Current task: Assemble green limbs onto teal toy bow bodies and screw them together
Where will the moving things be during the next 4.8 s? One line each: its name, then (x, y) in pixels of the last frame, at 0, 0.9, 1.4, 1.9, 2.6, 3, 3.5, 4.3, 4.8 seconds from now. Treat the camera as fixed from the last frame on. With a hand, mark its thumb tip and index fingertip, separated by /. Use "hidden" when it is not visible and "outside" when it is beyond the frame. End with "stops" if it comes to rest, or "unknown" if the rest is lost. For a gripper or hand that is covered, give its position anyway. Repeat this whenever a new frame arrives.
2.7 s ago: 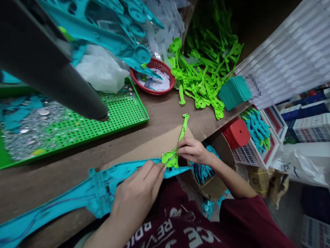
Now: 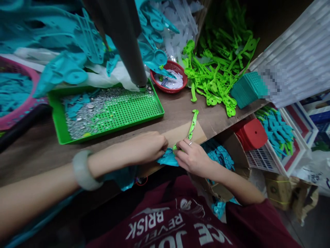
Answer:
green limb base half: (189, 136) (189, 133) (178, 134) stops
translucent blade insert: hidden hidden hidden hidden (228, 115) (197, 123) (189, 130) (189, 129) (185, 131)
left hand: (162, 151)/(162, 157) (168, 170)/(173, 159) (170, 168)/(174, 159) (160, 159)/(167, 153) (161, 169)/(165, 163) (162, 169)/(166, 163) (164, 170)/(167, 163) (165, 171)/(169, 163) (163, 174)/(175, 163)
right hand: (175, 157)/(176, 156) (175, 157)/(172, 153) (185, 130)/(185, 131) (176, 12)/(175, 33) (212, 119)/(215, 114) (192, 132)/(185, 129) (190, 134)/(186, 132) (183, 126)/(187, 130) (180, 131)/(183, 120)

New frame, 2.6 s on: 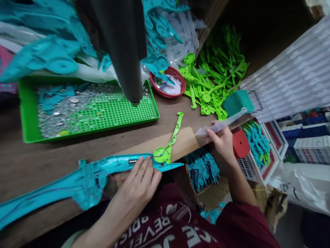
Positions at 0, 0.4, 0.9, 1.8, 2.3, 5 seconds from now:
translucent blade insert: (221, 126) (191, 131) (183, 137) (182, 135) (177, 138) (170, 138)
left hand: (150, 177)/(154, 171) (151, 177)/(156, 171) (153, 178)/(156, 171) (154, 180)/(158, 170) (150, 183)/(165, 171) (149, 195)/(151, 170)
right hand: (206, 129)/(208, 124) (186, 139)/(179, 136) (184, 141)/(179, 139) (178, 133)/(180, 137) (174, 138)/(177, 126) (192, 145)/(189, 135)

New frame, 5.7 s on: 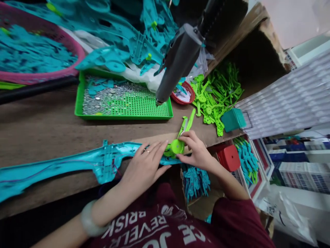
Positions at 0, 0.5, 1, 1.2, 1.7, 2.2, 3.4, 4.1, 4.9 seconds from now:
translucent blade insert: (185, 126) (185, 126) (185, 126) (184, 132) (184, 135) (183, 137) (183, 138) (185, 136) (179, 140)
green limb cover half: (185, 134) (179, 137) (178, 140) (179, 138) (179, 140) (180, 140) (182, 137) (181, 138) (174, 142)
gray electric screwdriver: (178, 62) (178, 62) (178, 62) (178, 62) (178, 62) (178, 62) (178, 62) (178, 62) (181, 48)
left hand: (172, 162)/(169, 143) (169, 160)/(167, 144) (167, 161)/(169, 153) (166, 162)/(168, 155) (171, 152)/(168, 150) (170, 153)/(170, 149) (178, 144)/(175, 148) (178, 145)/(174, 150) (144, 107)/(144, 111)
right hand: (177, 154)/(176, 141) (169, 158)/(168, 145) (188, 122)/(189, 120) (184, 119)/(184, 122) (187, 120)/(184, 122) (179, 141)/(178, 141) (184, 128)/(180, 132) (190, 115)/(186, 119) (156, 70)/(155, 58)

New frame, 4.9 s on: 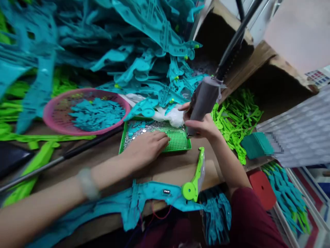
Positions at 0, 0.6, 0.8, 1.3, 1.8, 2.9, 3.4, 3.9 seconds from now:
gray electric screwdriver: (202, 105) (197, 107) (196, 108) (223, 107) (229, 133) (203, 112) (233, 141) (227, 157)
left hand: (169, 144)/(168, 145) (154, 190)/(167, 178) unknown
right hand: (181, 122)/(180, 110) (179, 109)/(182, 106) (178, 110)/(181, 108) (198, 109)/(200, 107) (213, 132)/(215, 130) (185, 116)/(188, 115) (213, 143)/(216, 135) (201, 162)/(204, 152)

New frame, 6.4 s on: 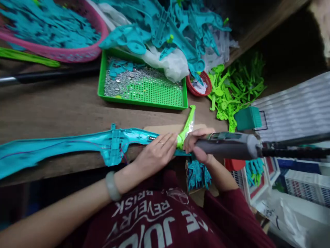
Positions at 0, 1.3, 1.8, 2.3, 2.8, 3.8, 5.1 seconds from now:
teal toy bow body: (113, 146) (113, 146) (113, 146) (113, 146) (117, 150) (112, 139) (116, 138)
gray electric screwdriver: (227, 145) (233, 147) (245, 95) (254, 107) (225, 73) stops
left hand: (175, 150)/(179, 141) (174, 150)/(181, 144) (170, 150)/(175, 135) (186, 139)/(183, 131) (109, 147)/(131, 140) (125, 150)/(140, 148) (113, 152)/(126, 145)
right hand: (192, 147)/(194, 133) (191, 151)/(195, 140) (216, 104)/(214, 96) (223, 107)/(204, 107) (134, 180)/(133, 174) (133, 127)/(128, 133) (126, 129)/(131, 132)

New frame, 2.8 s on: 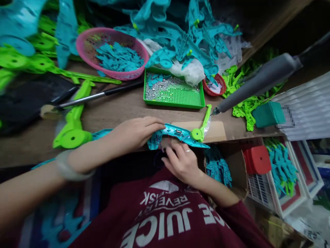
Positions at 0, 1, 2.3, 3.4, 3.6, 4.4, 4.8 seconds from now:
teal toy bow body: (154, 139) (150, 129) (151, 128) (150, 130) (151, 129) (155, 130) (156, 132)
left hand: (151, 134)/(164, 131) (160, 137)/(169, 138) (154, 137)/(161, 134) (152, 143)/(160, 135) (153, 141)/(159, 135) (158, 141)/(165, 136) (159, 136)/(162, 137)
right hand: (167, 161)/(166, 156) (165, 120)/(162, 125) (160, 123)/(163, 125) (162, 135)/(163, 132) (170, 132)/(167, 134) (183, 137)/(182, 140) (175, 144)/(173, 140)

